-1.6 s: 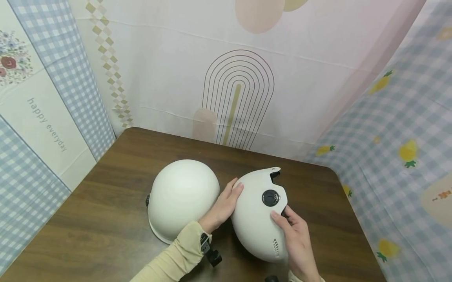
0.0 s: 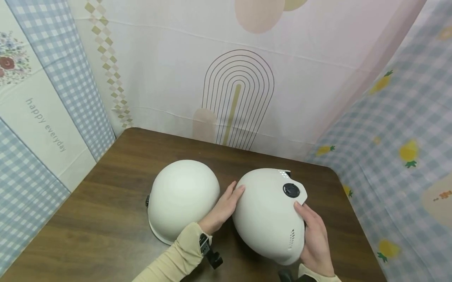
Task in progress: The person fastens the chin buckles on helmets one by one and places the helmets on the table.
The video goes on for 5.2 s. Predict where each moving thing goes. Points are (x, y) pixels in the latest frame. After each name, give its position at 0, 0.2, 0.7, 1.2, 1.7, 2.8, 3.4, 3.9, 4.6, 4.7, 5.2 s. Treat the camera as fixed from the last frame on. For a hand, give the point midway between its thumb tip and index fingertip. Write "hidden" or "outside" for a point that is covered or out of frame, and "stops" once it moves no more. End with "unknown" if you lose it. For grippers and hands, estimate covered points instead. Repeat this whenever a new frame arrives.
right hand: (294, 196) (297, 195) (308, 197) (309, 193) (310, 195) (320, 198) (322, 200) (320, 202) (307, 198) stops

